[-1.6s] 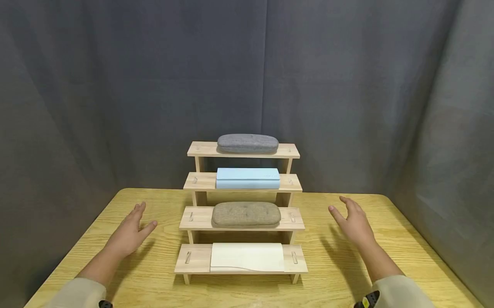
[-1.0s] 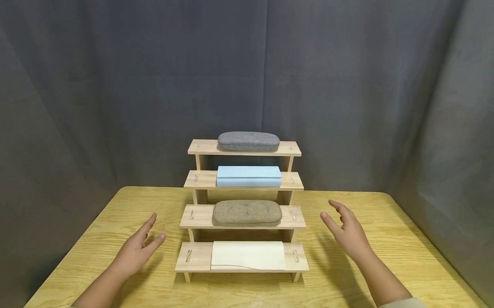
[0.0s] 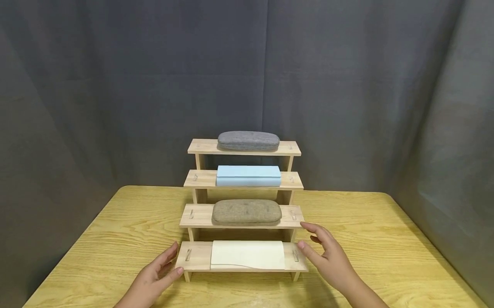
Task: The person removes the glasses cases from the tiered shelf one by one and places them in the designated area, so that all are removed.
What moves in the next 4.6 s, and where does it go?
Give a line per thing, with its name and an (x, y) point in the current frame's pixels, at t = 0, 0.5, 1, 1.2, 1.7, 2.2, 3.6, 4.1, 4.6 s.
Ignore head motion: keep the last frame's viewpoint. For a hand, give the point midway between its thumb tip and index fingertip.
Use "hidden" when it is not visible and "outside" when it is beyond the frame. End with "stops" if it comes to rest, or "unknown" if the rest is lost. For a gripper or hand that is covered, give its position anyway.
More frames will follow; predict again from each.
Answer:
cream white glasses case: (248, 254) (248, 254) (248, 254) (248, 254) (248, 254) (248, 255) (279, 253) (301, 250) (322, 241)
right hand: (296, 228) (279, 241) (265, 249) (261, 250) (254, 251) (253, 251) (286, 252) (305, 249) (325, 240)

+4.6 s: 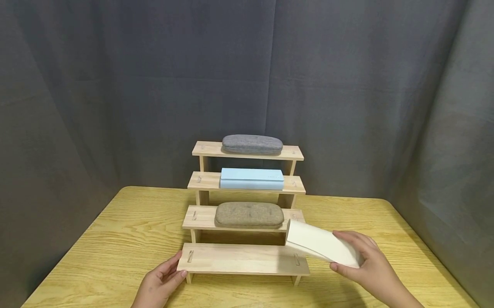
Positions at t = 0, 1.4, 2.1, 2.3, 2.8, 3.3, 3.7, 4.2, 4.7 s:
cream white glasses case: (323, 245) (353, 239) (353, 244) (353, 244) (353, 244) (353, 244) (353, 244) (354, 244) (350, 235)
right hand: (327, 244) (354, 240) (353, 243) (351, 243) (351, 244) (351, 244) (358, 245) (361, 244) (357, 236)

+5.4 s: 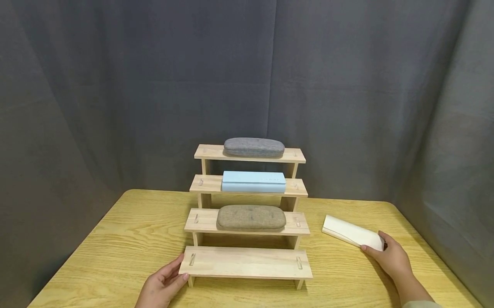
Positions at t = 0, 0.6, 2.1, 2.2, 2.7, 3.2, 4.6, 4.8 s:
right hand: (364, 233) (363, 229) (326, 211) (321, 211) (300, 212) (284, 212) (255, 213) (254, 213)

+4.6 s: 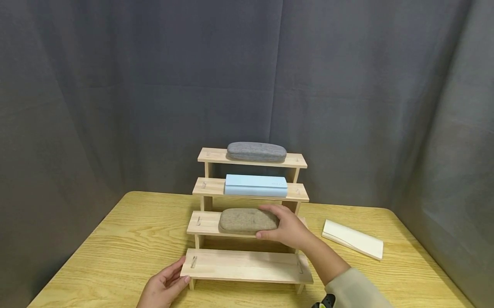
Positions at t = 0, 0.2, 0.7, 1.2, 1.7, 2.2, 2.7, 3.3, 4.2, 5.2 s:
tan fabric glasses case: (252, 221) (252, 221) (253, 221) (260, 222) (272, 223) (284, 224) (300, 223) (318, 219) (349, 222) (356, 241)
right hand: (257, 216) (256, 216) (256, 216) (262, 218) (274, 220) (286, 220) (301, 218) (319, 216) (348, 219) (355, 238)

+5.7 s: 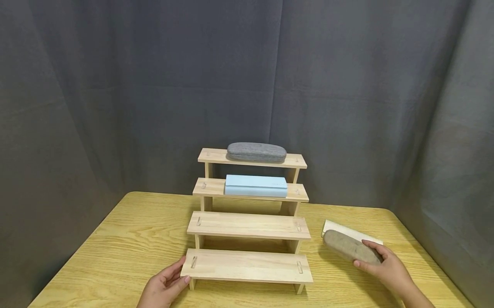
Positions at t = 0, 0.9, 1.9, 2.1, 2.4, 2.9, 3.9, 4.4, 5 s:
cream white glasses case: (353, 237) (353, 237) (353, 237) (353, 237) (353, 237) (353, 237) (349, 232) (346, 228) (345, 224)
tan fabric glasses case: (354, 248) (349, 255) (349, 251) (349, 252) (349, 252) (350, 253) (350, 245) (348, 241) (348, 237)
right hand: (352, 245) (347, 249) (347, 248) (348, 248) (354, 250) (360, 251) (363, 243) (362, 238) (362, 235)

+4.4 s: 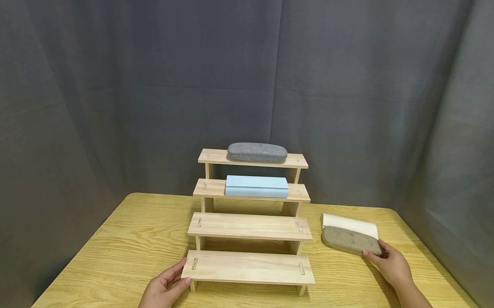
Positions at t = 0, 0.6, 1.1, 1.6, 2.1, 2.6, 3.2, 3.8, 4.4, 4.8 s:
right hand: (365, 239) (365, 235) (365, 234) (364, 230) (357, 224) (347, 216) (337, 204) (323, 196) (311, 188) (300, 185)

